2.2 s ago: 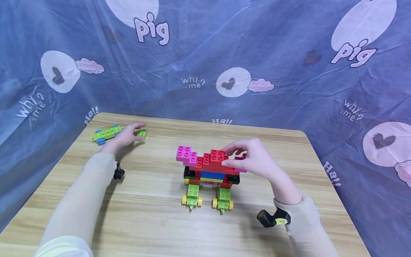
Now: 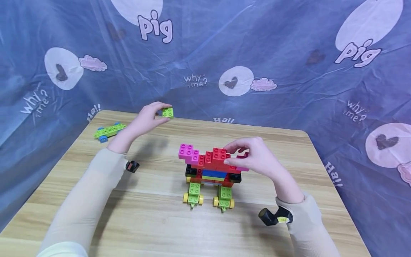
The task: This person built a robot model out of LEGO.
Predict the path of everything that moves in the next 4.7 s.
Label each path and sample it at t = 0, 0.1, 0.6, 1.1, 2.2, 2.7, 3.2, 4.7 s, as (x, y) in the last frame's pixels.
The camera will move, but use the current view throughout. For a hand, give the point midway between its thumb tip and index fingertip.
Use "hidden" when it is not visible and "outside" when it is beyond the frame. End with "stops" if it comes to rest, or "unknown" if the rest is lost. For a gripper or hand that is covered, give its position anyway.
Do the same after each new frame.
small lime green square brick: (168, 113) (173, 112) (196, 119) (215, 134) (222, 143) (222, 147) (222, 149) (221, 151)
left hand: (173, 112) (178, 112) (202, 119) (221, 135) (223, 143) (222, 148) stops
right hand: (229, 157) (229, 157) (229, 149) (231, 139) (232, 146) (230, 150) (230, 152) (229, 155)

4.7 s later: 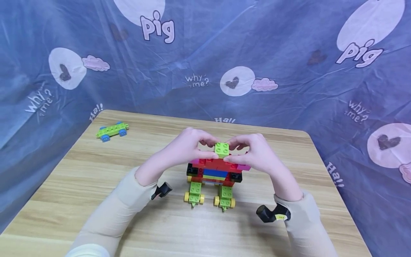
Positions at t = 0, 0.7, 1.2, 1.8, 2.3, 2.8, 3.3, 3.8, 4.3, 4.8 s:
left hand: (223, 150) (223, 151) (223, 151) (223, 151) (223, 151) (214, 144) (172, 117) (131, 110) (116, 115) (112, 121)

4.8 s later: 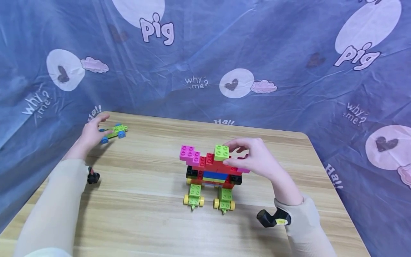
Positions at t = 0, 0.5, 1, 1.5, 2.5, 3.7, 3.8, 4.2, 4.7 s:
lime green car base with blue wheels: (112, 132) (112, 132) (115, 131) (115, 131) (120, 125) (160, 112) (163, 113) (173, 127) (196, 149)
left hand: (111, 123) (115, 129) (115, 131) (115, 130) (118, 124) (155, 109) (159, 109) (177, 125) (200, 150)
right hand: (228, 156) (229, 156) (228, 156) (228, 156) (228, 156) (229, 154) (229, 153) (230, 147) (221, 150)

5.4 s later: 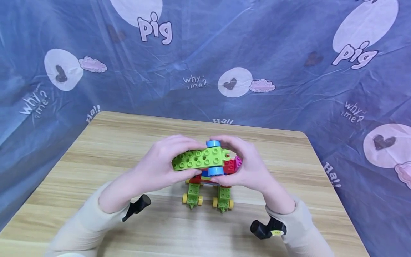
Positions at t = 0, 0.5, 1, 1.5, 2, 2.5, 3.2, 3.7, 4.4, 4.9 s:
lime green car base with blue wheels: (199, 159) (204, 156) (211, 149) (211, 150) (214, 146) (211, 144) (206, 146) (206, 154) (210, 169) (213, 169)
left hand: (207, 161) (207, 157) (199, 146) (202, 148) (202, 145) (199, 144) (193, 144) (192, 150) (199, 159) (202, 159)
right hand: (214, 160) (220, 158) (230, 153) (230, 154) (232, 153) (230, 150) (230, 155) (232, 165) (225, 169) (224, 171)

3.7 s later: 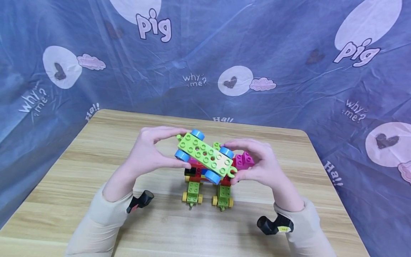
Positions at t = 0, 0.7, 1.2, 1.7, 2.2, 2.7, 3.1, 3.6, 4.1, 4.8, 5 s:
lime green car base with blue wheels: (205, 154) (210, 169) (213, 170) (213, 169) (217, 160) (217, 155) (218, 149) (218, 143) (216, 143) (217, 149) (216, 150)
left hand: (191, 150) (198, 160) (201, 159) (201, 157) (201, 147) (203, 143) (209, 151) (214, 146) (211, 145) (212, 151) (212, 151)
right hand: (232, 166) (225, 170) (223, 172) (222, 171) (225, 161) (227, 156) (228, 152) (228, 146) (226, 146) (225, 148) (224, 148)

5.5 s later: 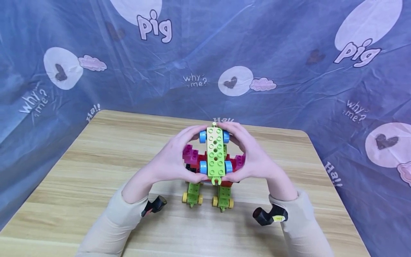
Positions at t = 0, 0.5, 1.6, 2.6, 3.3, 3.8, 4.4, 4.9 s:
lime green car base with blue wheels: (215, 152) (219, 142) (221, 133) (216, 135) (220, 143) (222, 141) (228, 128) (227, 128)
left hand: (211, 152) (210, 144) (221, 148) (213, 145) (215, 153) (214, 146) (207, 131) (207, 128)
right hand: (223, 149) (227, 140) (231, 131) (234, 131) (237, 132) (235, 134) (243, 126) (245, 128)

